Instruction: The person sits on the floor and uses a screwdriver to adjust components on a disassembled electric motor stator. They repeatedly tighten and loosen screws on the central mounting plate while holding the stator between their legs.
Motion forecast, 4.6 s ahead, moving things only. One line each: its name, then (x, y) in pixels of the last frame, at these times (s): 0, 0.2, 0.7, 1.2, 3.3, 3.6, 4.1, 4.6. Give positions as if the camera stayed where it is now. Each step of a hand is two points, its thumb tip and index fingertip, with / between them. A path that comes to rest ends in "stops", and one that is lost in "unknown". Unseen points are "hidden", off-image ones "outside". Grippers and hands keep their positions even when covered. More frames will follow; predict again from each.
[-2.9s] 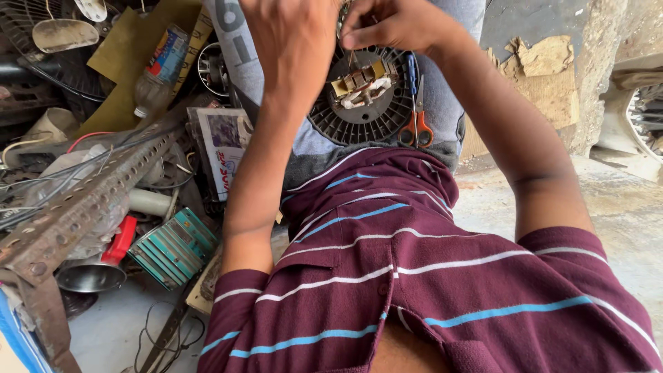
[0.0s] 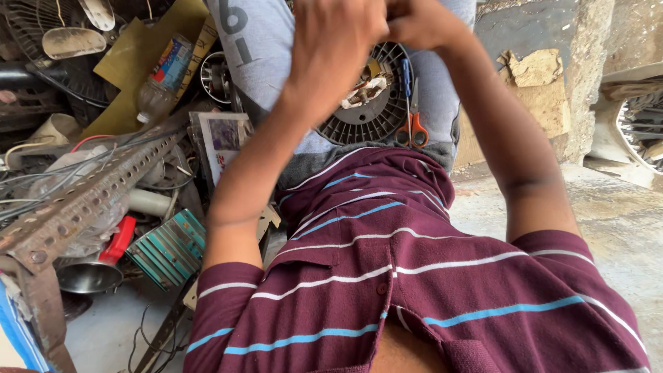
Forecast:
thin copper winding wire: hidden (362, 68) hidden hidden hidden hidden (340, 62) hidden
left hand: (358, 29)/(361, 31) (378, 102)/(372, 102) (336, 76)/(328, 78) outside (345, 35)/(349, 31) (360, 138)/(357, 135) (336, 50)/(328, 45) (357, 58)/(352, 71)
right hand: (366, 38)/(354, 25) (372, 52)/(366, 48) (363, 115)/(358, 87) (344, 41)/(349, 31) (352, 36)/(346, 25) (372, 31)/(383, 32) (370, 118)/(368, 95) (368, 41)/(358, 29)

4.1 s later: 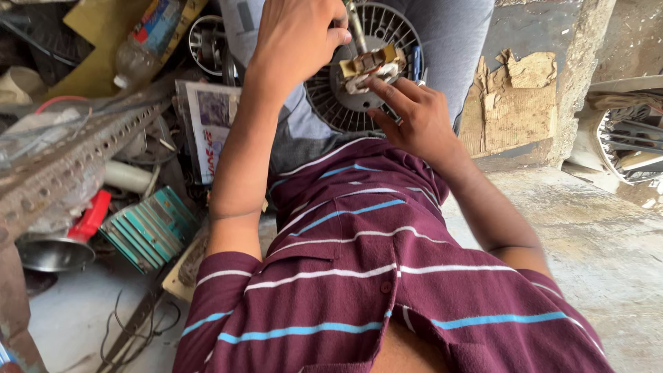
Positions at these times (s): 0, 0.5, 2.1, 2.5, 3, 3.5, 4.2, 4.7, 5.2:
thin copper winding wire: (350, 50) hidden (364, 51) (365, 93) (345, 54) (352, 44) (368, 133) (339, 50) (349, 72)
left hand: (347, 36)/(339, 29) (372, 48)/(365, 62) (360, 6)/(355, 17) (374, 122)/(372, 114) (342, 36)/(330, 36) outside/(345, 12) (359, 185)/(353, 191) (331, 20)/(317, 24) (357, 25)/(355, 32)
right hand: (376, 112)/(376, 89) (381, 30)/(372, 15) (363, 37)/(353, 25) (378, 32)/(377, 29) (370, 113)/(369, 87) (354, 22)/(349, 14) (393, 86)/(390, 82) (365, 115)/(365, 88) (361, 24)/(354, 10)

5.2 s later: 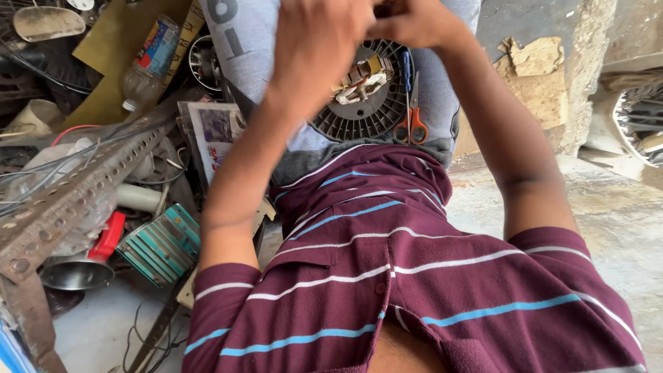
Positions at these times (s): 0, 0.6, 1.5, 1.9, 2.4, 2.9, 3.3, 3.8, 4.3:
thin copper winding wire: (352, 77) (364, 101) (366, 106) (367, 108) (342, 56) (351, 84) (358, 108) (341, 64) (345, 47)
left hand: (358, 32)/(356, 38) (361, 133)/(366, 125) (360, 29)/(359, 28) (369, 146)/(361, 138) (341, 23)/(332, 24) (342, 26)/(339, 32) (356, 141)/(348, 139) (344, 39)/(330, 38) outside
right hand: (362, 29)/(355, 15) (385, 59)/(385, 51) (361, 28)/(353, 18) (386, 71)/(385, 64) (368, 121)/(363, 95) (346, 28)/(338, 16) (373, 49)/(378, 38) (360, 125)/(356, 100) (342, 22)/(339, 15)

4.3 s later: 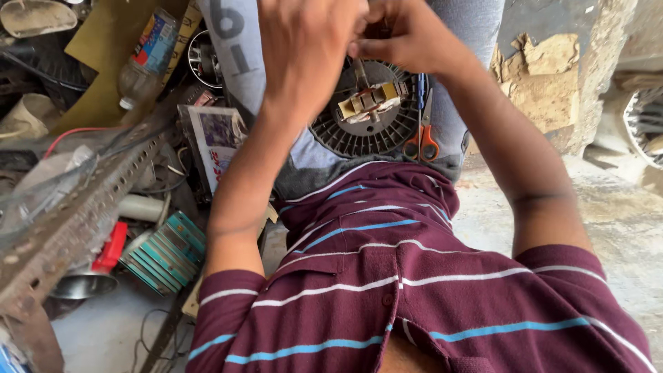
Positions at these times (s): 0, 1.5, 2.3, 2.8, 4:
thin copper winding wire: (356, 75) hidden (347, 90) hidden hidden
left hand: (341, 7)/(338, 16) (379, 92)/(374, 97) (342, 67)/(332, 70) (362, 47)/(355, 56) unknown
right hand: (352, 48)/(349, 39) (368, 64)/(361, 57) (365, 138)/(367, 112) (352, 50)/(343, 36) (354, 49)/(346, 27)

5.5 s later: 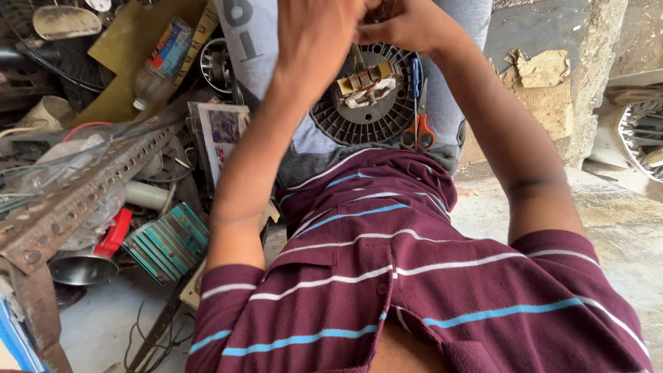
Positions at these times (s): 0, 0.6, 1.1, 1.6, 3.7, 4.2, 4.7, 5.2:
thin copper winding wire: (354, 58) (368, 115) (348, 64) hidden (351, 63) (371, 97) (352, 85) (340, 64)
left hand: (361, 3)/(357, 6) (370, 149)/(367, 134) (341, 48)/(331, 49) (376, 32)/(375, 39) outside/(331, 8) (393, 143)/(385, 126) (341, 73)/(329, 78) unknown
right hand: (361, 38)/(357, 24) (386, 72)/(386, 64) (377, 124)/(376, 102) (376, 47)/(362, 29) (354, 49)/(351, 42) (375, 52)/(374, 50) (375, 115)/(370, 91) (381, 80)/(390, 68)

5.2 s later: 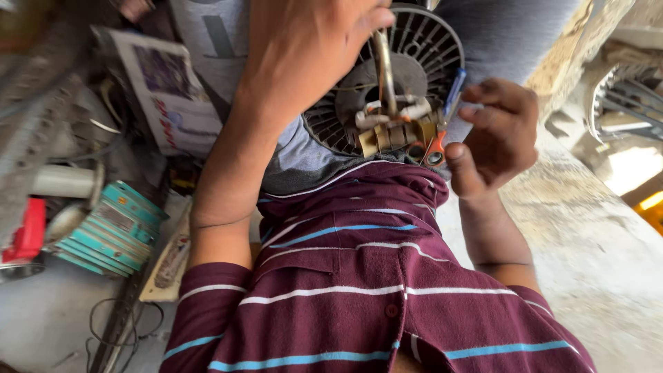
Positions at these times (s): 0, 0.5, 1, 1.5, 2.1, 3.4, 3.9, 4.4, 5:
thin copper winding wire: (393, 128) (381, 84) (393, 108) (392, 97) (415, 86) (395, 74) (441, 126) (447, 145) (429, 190)
right hand: (438, 148)/(451, 121) (464, 169)/(440, 135) (486, 202)/(451, 139) (458, 119)/(445, 103) (425, 113)/(432, 98) (508, 112)/(486, 92) (475, 187)/(479, 151) (463, 144)/(455, 126) (451, 135)/(448, 131)

